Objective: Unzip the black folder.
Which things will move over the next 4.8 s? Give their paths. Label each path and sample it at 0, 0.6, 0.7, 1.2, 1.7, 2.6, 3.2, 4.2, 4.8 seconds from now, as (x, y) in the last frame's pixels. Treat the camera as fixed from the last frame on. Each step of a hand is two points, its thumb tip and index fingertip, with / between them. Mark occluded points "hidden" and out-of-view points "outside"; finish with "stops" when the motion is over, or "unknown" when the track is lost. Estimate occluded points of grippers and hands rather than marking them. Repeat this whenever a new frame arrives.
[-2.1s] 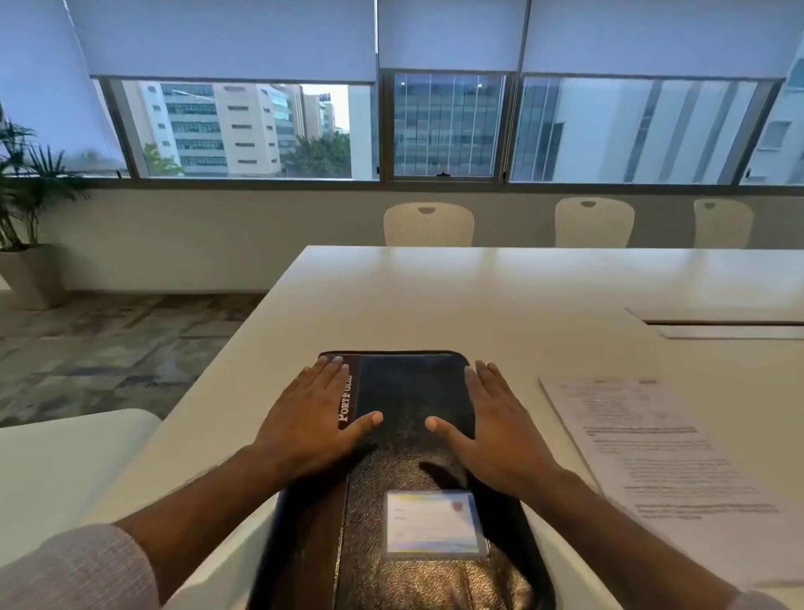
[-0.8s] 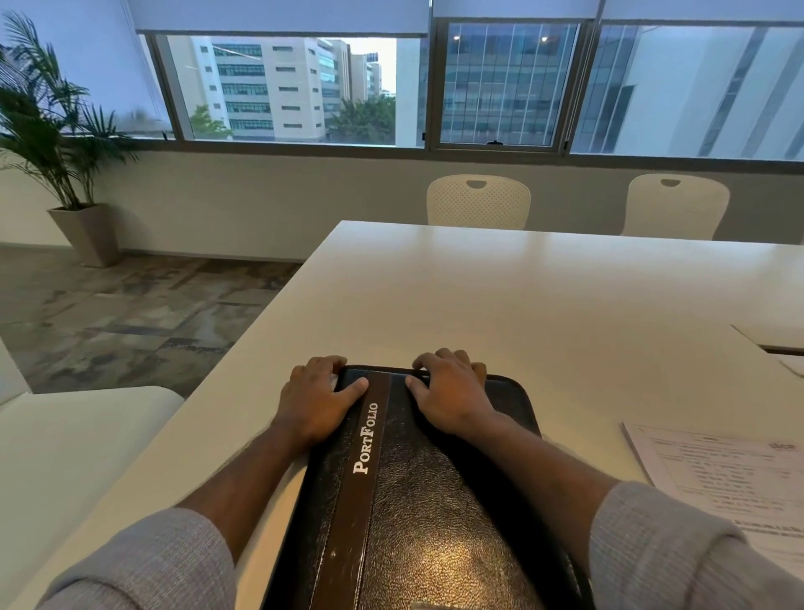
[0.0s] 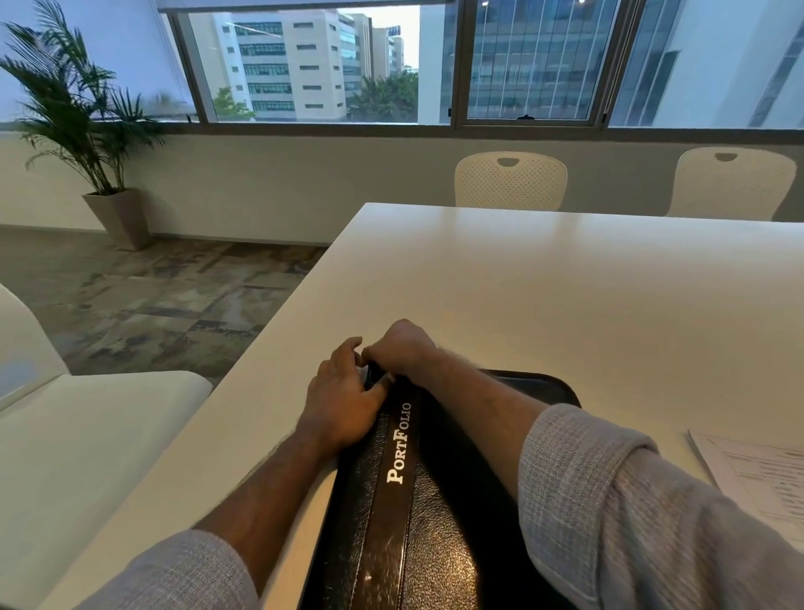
left hand: (390, 372)/(358, 332) (391, 368)/(363, 333) (391, 368)/(374, 344) (394, 367)/(377, 357) stops
right hand: (358, 357)/(377, 360) (383, 352)/(389, 354) (386, 354)/(391, 357) (388, 359)/(394, 355) (384, 354)/(391, 353) (386, 353)/(396, 352) (388, 356)/(398, 352) (471, 363)/(482, 358) (545, 371)/(560, 372)

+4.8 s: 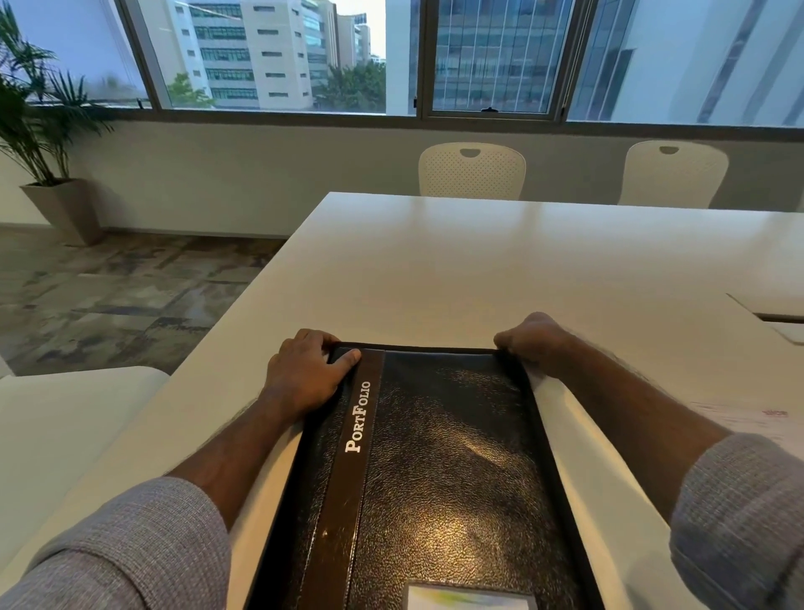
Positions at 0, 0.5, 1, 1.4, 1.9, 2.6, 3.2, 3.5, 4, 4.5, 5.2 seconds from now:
black zippered portfolio folder: (421, 493) (419, 490) (422, 487) (423, 485) (424, 488) (425, 520) (430, 539) (443, 537) (454, 555) (450, 566) (446, 552)
left hand: (357, 349)/(335, 342) (352, 348)/(350, 330) (353, 349)/(356, 335) (353, 348)/(355, 337) (354, 349)/(353, 338) (441, 460)/(429, 401) outside/(448, 488) (482, 581)/(445, 475) (483, 576)/(441, 473) outside/(530, 609) outside/(520, 549)
right hand: (495, 345)/(507, 345) (519, 370)/(508, 365) (535, 383)/(528, 382) (546, 417)/(538, 413) (572, 486)/(556, 484) (591, 557)/(582, 557) (594, 572)/(590, 579) (610, 591)/(600, 597) outside outside outside

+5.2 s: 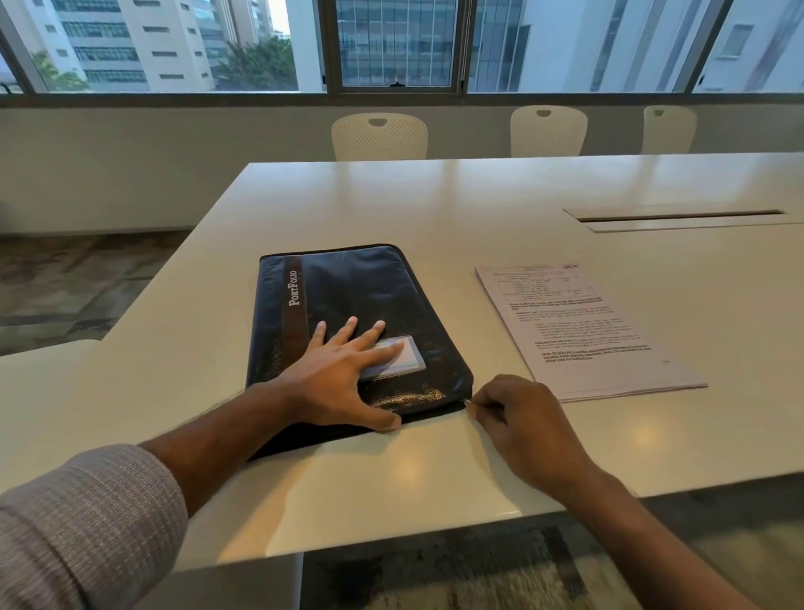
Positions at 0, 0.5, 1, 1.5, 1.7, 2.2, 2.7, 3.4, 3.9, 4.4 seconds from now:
left hand: (396, 419)/(402, 338) (398, 389)/(407, 344) (385, 352)/(389, 322) (388, 356)/(392, 327) (389, 356)/(392, 325) (317, 375)/(323, 330) (323, 370)/(320, 324) (279, 392)/(287, 368) (223, 473)/(244, 427) (208, 473)/(239, 428)
right hand: (472, 410)/(467, 417) (418, 432)/(418, 436) (368, 431)/(372, 435) (318, 442)/(321, 446) (298, 445)/(301, 452) (310, 443)/(307, 450) (259, 459)/(261, 468) (267, 451)/(266, 458) (246, 470)/(248, 477) (214, 488)/(218, 486)

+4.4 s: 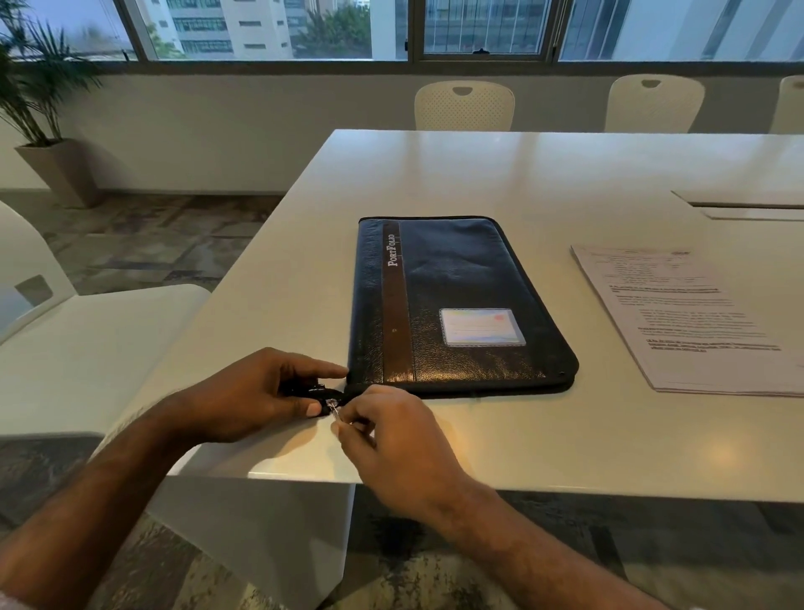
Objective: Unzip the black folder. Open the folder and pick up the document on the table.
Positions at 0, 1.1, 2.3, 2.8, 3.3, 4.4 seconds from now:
black zippered portfolio folder: (448, 294) (457, 290) (357, 311) (353, 311) (359, 307) (353, 301)
left hand: (319, 404)/(347, 369) (455, 380)/(429, 322) (265, 348)/(263, 345) (316, 353)/(217, 309) (394, 344)/(339, 307) (624, 298)/(600, 292)
right hand: (332, 416)/(331, 416) (566, 312)/(567, 307) (469, 355)/(472, 327) (471, 360)/(473, 329) (480, 365)/(477, 327) (707, 302)/(710, 294)

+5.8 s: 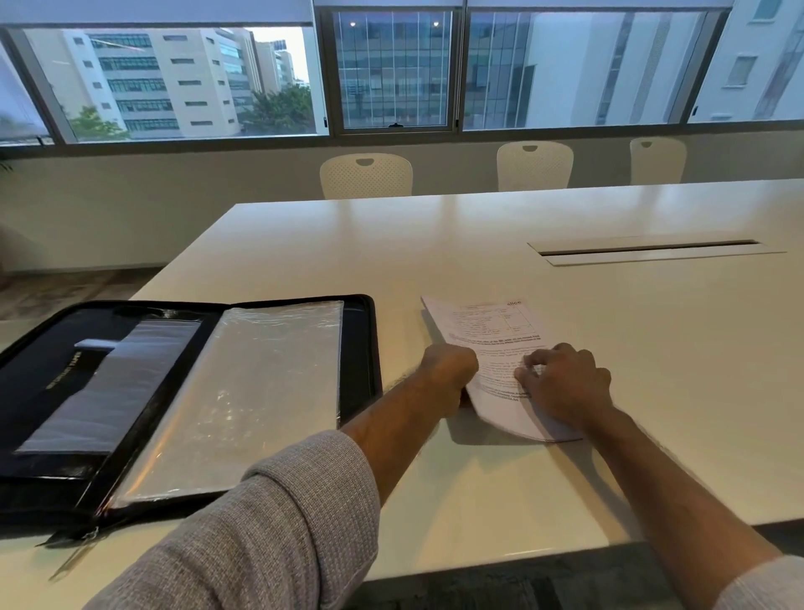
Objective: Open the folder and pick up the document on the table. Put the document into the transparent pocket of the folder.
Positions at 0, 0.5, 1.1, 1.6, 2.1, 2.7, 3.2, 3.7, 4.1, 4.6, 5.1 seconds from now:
printed paper document: (505, 362) (469, 321) (378, 301) (312, 283) (271, 255) (289, 258) (312, 231) (338, 216) (320, 224) (313, 245) (300, 262)
transparent plastic folder pocket: (258, 384) (258, 384) (258, 384) (258, 384) (258, 384) (258, 384) (257, 371) (252, 360) (250, 355) stops
left hand: (473, 368)/(476, 360) (425, 340)/(421, 328) (337, 306)/(343, 294) (287, 283)/(295, 269) (266, 203)/(300, 221) (246, 296)/(250, 295) (256, 314)/(253, 312) (260, 304)/(261, 299) (262, 299)/(265, 293) (262, 287)/(264, 288) (267, 289)/(267, 289)
right hand: (517, 368)/(525, 360) (513, 326)/(532, 339) (420, 314)/(413, 303) (358, 283)/(351, 269) (274, 222)/(289, 243) (311, 244)/(317, 244) (333, 235)/(334, 230) (341, 232)/(346, 228) (325, 243)/(326, 239) (326, 252)/(329, 250) (320, 264)/(323, 268)

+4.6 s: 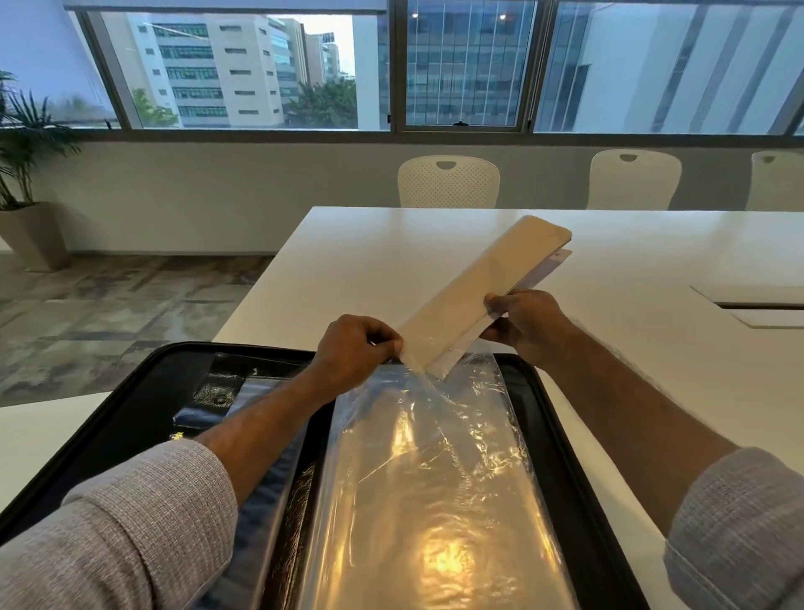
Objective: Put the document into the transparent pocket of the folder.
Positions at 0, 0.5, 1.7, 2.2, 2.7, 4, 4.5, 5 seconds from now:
printed paper document: (484, 298) (466, 321) (443, 350) (436, 345) (445, 349) (456, 328) (456, 319) (461, 312)
left hand: (400, 343)/(401, 344) (404, 345)/(404, 345) (417, 344)/(416, 350) (452, 315)/(438, 314) (455, 358)/(451, 354) (499, 344)/(485, 330) (502, 362)/(514, 351) (460, 328)/(453, 326)
right hand: (484, 301)/(485, 297) (476, 318)/(476, 322) (459, 342)/(460, 356) (466, 345)/(458, 344) (480, 355)/(469, 354) (492, 336)/(482, 332) (493, 339)/(487, 307) (501, 327)/(493, 288)

